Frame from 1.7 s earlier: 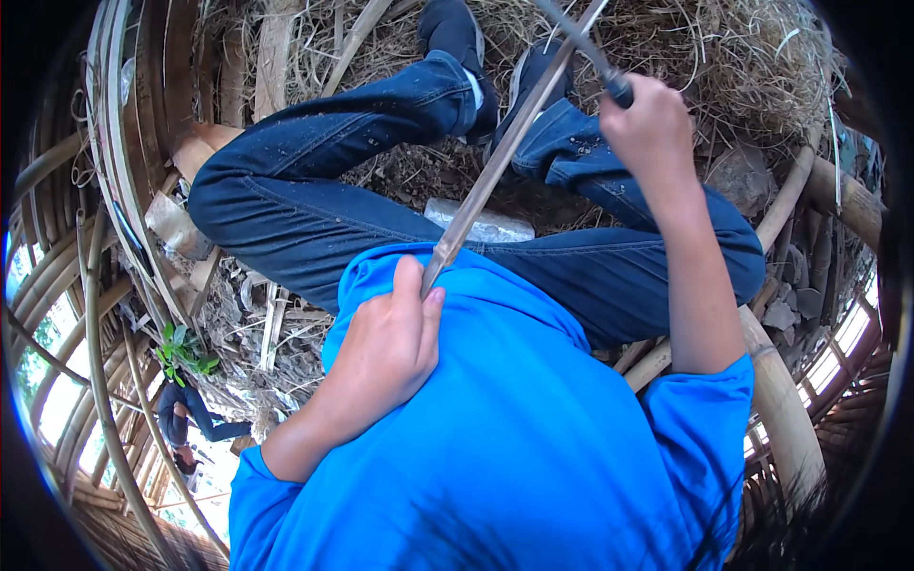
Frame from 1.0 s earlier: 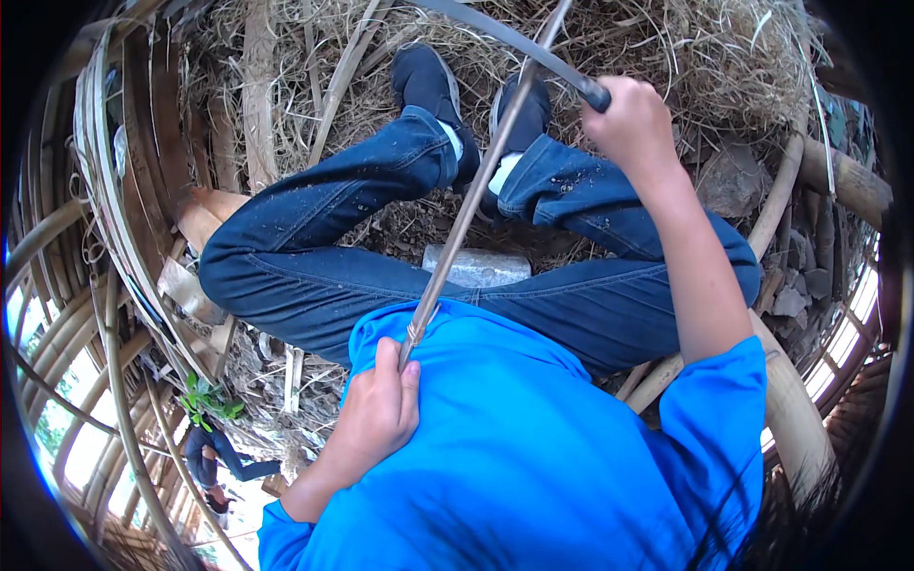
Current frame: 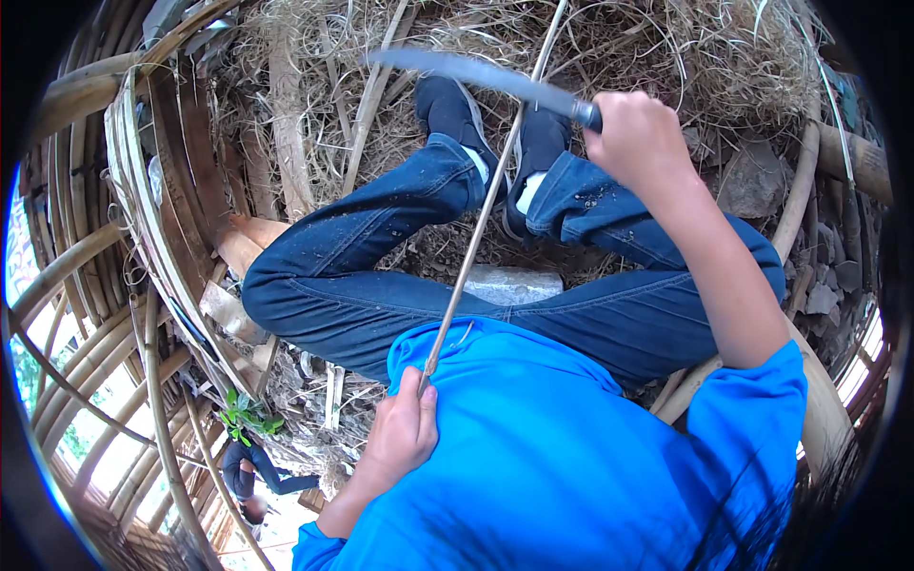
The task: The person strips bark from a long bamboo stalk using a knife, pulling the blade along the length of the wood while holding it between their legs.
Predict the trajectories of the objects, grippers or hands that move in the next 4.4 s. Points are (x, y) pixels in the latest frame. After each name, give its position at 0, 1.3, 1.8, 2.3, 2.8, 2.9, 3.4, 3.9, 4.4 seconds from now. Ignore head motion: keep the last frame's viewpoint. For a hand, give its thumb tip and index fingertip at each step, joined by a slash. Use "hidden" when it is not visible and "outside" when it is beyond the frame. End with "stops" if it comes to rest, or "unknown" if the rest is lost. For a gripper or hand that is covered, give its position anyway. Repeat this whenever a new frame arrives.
long knife with black handle: (500, 80) (497, 57) (502, 35) (525, 17) (522, 11) outside outside outside (540, 8)
long bamboo strip: (494, 188) (474, 152) (473, 130) (473, 143) (470, 152) (468, 142) (482, 129) (485, 127) (475, 129)
left hand: (434, 383)/(423, 382) (412, 387)/(408, 381) (400, 391)/(399, 387) (397, 391)/(394, 384) (391, 401)/(388, 389) (389, 396)/(387, 386) (386, 400)/(385, 391) (386, 389)/(386, 378) (391, 383)/(393, 383)
right hand: (604, 108)/(612, 107) (596, 79)/(604, 74) (593, 61)/(604, 61) (605, 49)/(615, 49) (600, 38)/(607, 36) (601, 33)/(607, 32) (608, 37)/(616, 36) (617, 21)/(620, 23) (609, 11)/(612, 15)

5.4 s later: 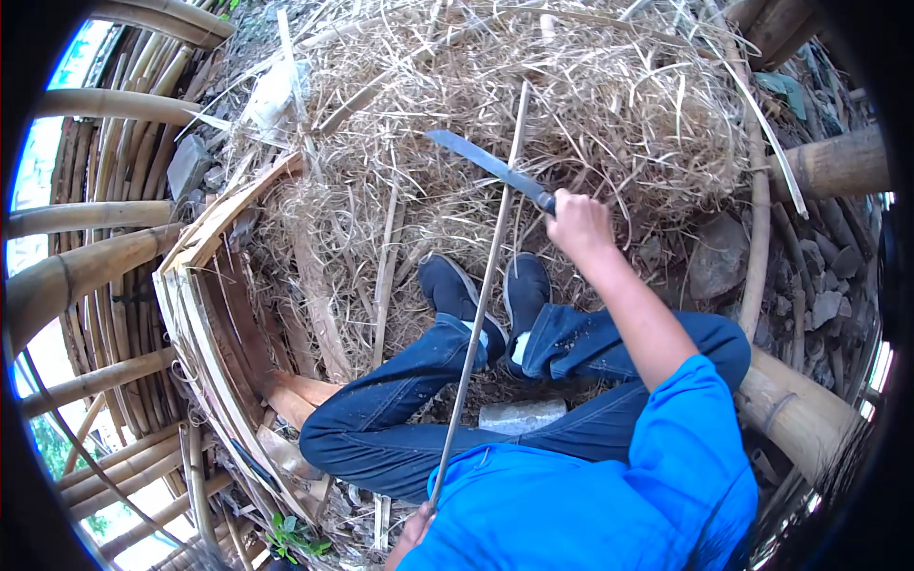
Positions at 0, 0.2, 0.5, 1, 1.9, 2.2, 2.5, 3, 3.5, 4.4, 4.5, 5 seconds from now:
long knife with black handle: (503, 171) (492, 189) (485, 238) (608, 112) (677, 215) (639, 244) (707, 275) (641, 289) (447, 364) (452, 409) (454, 403) (517, 258)
long bamboo strip: (486, 288) (475, 307) (482, 313) (463, 266) (517, 219) (462, 229) (498, 316) (516, 178) (526, 250) (580, 245) (568, 251) (576, 251)
left hand: (428, 504)/(436, 506) (421, 520)/(428, 517) (422, 530)/(425, 528) (419, 511)/(425, 508) (500, 498)/(501, 465) (509, 513)/(495, 484) (512, 522)/(489, 494) (512, 499)/(488, 478) (495, 482)/(491, 471) (495, 475)/(495, 464) (491, 474)/(488, 464) (490, 488)/(485, 478)
right hand: (551, 209)/(562, 204) (540, 230)/(552, 226) (568, 230)/(578, 229) (646, 186)/(657, 187) (650, 288)/(633, 281) (648, 313)/(605, 312) (654, 387)/(626, 341) (635, 404)/(600, 365) (543, 444)/(558, 401) (554, 454)/(595, 417) (554, 439)/(599, 406) (613, 350)/(652, 318)

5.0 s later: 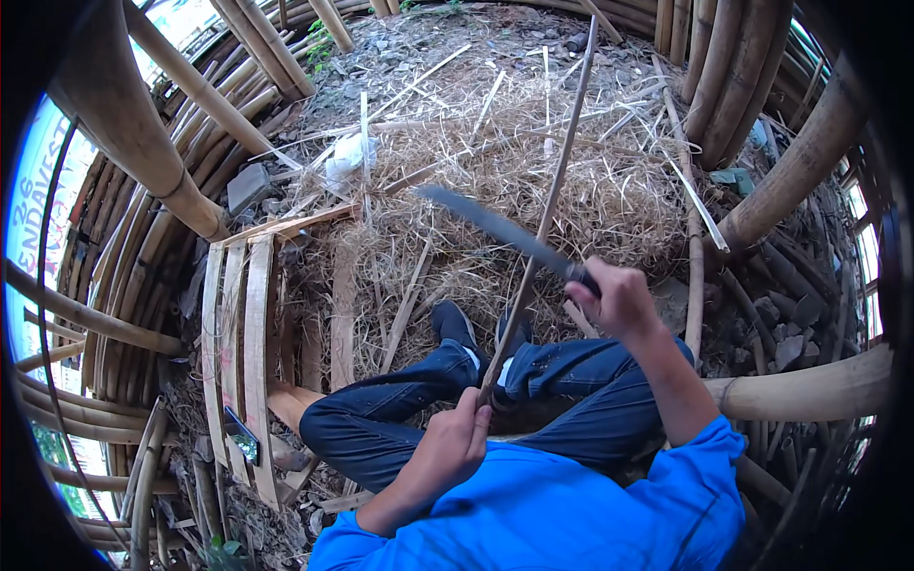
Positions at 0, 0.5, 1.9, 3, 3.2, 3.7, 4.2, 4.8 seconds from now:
long knife with black handle: (517, 237) (573, 181) (464, 356) (498, 299) (487, 336) (476, 330) (468, 339) (471, 336)
long bamboo strip: (544, 228) (566, 243) (503, 310) (510, 304) (514, 301) (506, 300) stops
left hand: (490, 405)/(485, 404) (491, 422)/(484, 420) (472, 408)/(468, 420) (474, 419)/(471, 426) (479, 417)/(472, 418) stops
right hand: (568, 286)/(592, 280) (603, 221)/(622, 230) (510, 372)/(519, 369) (542, 323)/(547, 320) (531, 356)/(537, 351) (528, 342)/(536, 337) stops

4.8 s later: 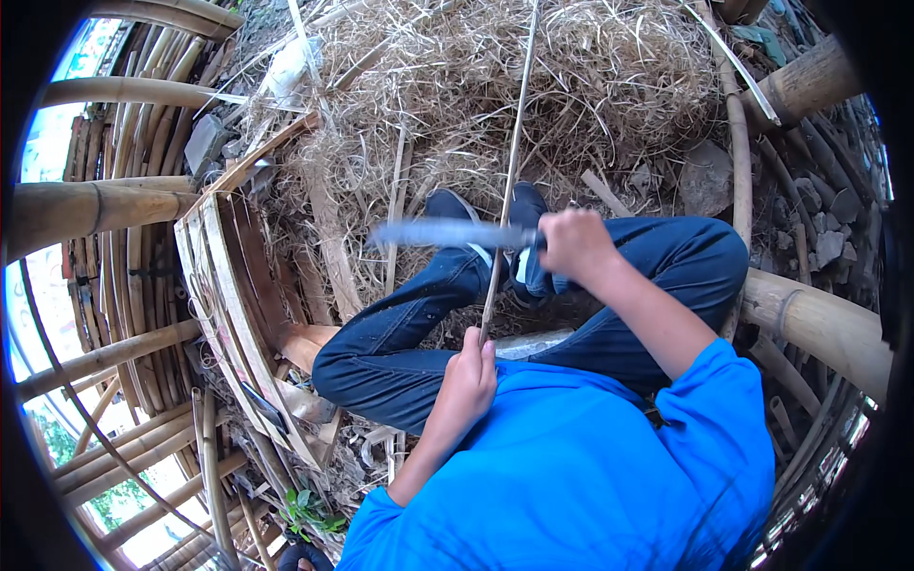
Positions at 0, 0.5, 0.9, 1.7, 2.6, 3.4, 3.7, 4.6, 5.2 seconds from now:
long knife with black handle: (471, 234) (503, 151) (498, 130) (490, 162) (534, 166) (464, 264) (468, 273) stops
long bamboo strip: (508, 194) (513, 200) (503, 198) (506, 195) (503, 205) (508, 220) (511, 218) (515, 207) (511, 214)
left hand: (491, 338)/(485, 340) (493, 343)/(487, 344) (491, 340)/(485, 343) (485, 340)/(483, 345) (489, 329)/(490, 338) (515, 334)/(493, 344) (515, 329)/(494, 336) (503, 319)/(494, 321) (501, 320)/(493, 326)
right hand: (541, 238)/(554, 231) (562, 180)/(572, 175) (560, 152)/(569, 148) (555, 175)/(564, 173) (553, 219)/(566, 208) (515, 290)/(525, 287) (524, 294)/(537, 290) (544, 286)/(548, 275) (546, 276)/(553, 269)

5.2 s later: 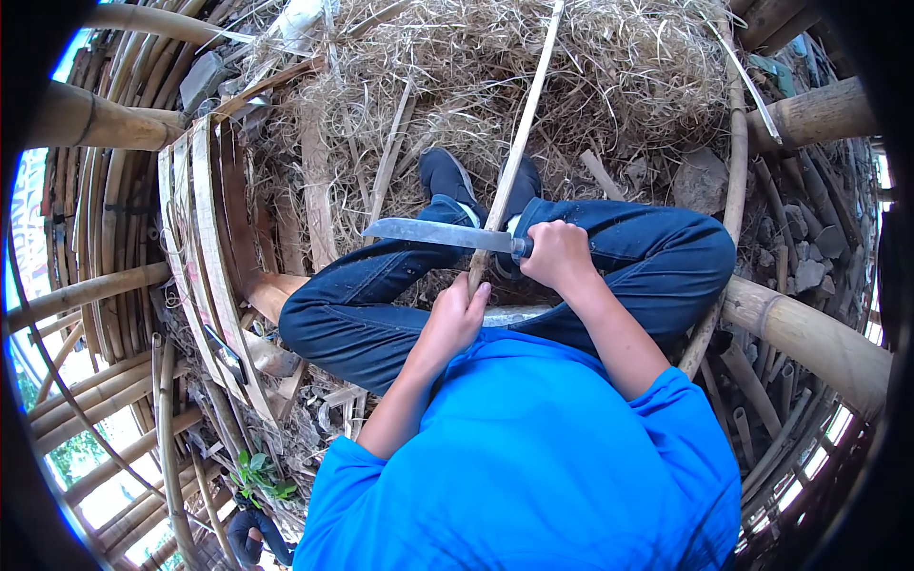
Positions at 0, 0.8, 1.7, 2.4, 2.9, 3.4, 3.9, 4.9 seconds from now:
long knife with black handle: (460, 236) (483, 181) (498, 122) (543, 83) (449, 257) (482, 164) (493, 125) (504, 99)
long bamboo strip: (508, 177) (502, 175) (497, 178) (497, 185) (497, 179) (490, 181) (491, 185) (501, 185)
left hand: (485, 282)/(474, 288) (480, 293)/(467, 302) (477, 293)/(467, 304) (470, 312)/(462, 322) (472, 304)/(459, 312) (471, 307)/(458, 315) (469, 308)/(458, 318) (475, 314)/(463, 325)
right hand: (534, 245)/(542, 239) (543, 214)/(550, 207) (557, 154)/(562, 151) (572, 128)/(581, 134) (513, 275)/(522, 269) (547, 191)/(554, 184) (552, 155)/(558, 152) (556, 140)/(561, 136)

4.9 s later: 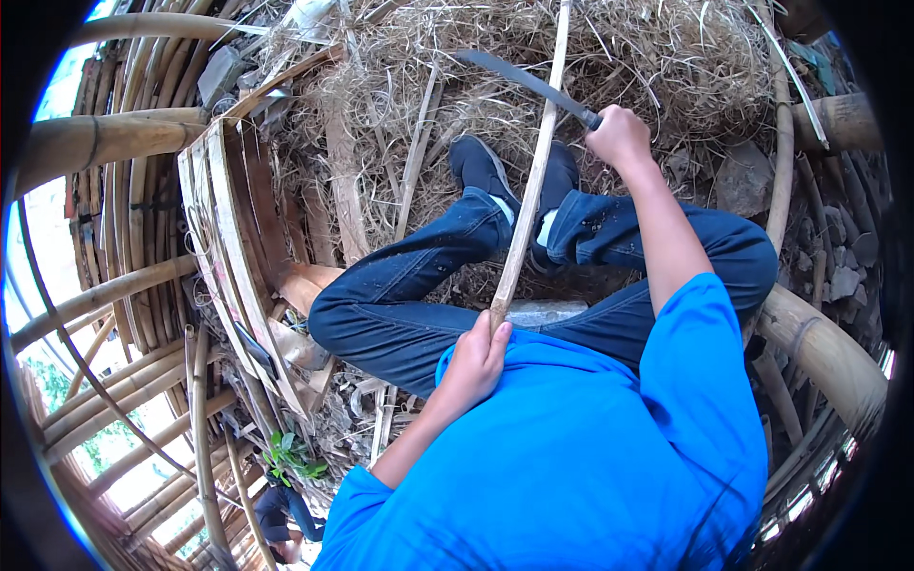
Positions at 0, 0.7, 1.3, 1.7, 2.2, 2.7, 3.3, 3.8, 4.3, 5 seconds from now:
long knife with black handle: (537, 86) (553, 51) (553, 39) (556, 41) (587, 54) (526, 112) outside (647, 95) (663, 75) (652, 79)
long bamboo strip: (536, 183) (529, 182) (523, 191) (522, 195) (533, 208) (516, 200) (564, 211) (472, 108) outside (541, 148)
left hand: (507, 320)/(495, 329) (490, 348)/(487, 345) (469, 386)/(465, 378) (464, 398)/(461, 388) (432, 436)/(423, 423) (430, 429)/(424, 416) (432, 449)/(426, 437) (427, 379)/(415, 367) (524, 303)/(508, 257) (559, 254)/(529, 248)
right hand: (593, 129)/(599, 125) (604, 92)/(612, 93) (607, 75)/(616, 76) (605, 79)/(614, 80) (632, 92)/(641, 94) (608, 121)/(611, 117) (669, 50)/(678, 62) (648, 125)/(661, 127) (661, 130)/(660, 133) (651, 136)/(655, 129)

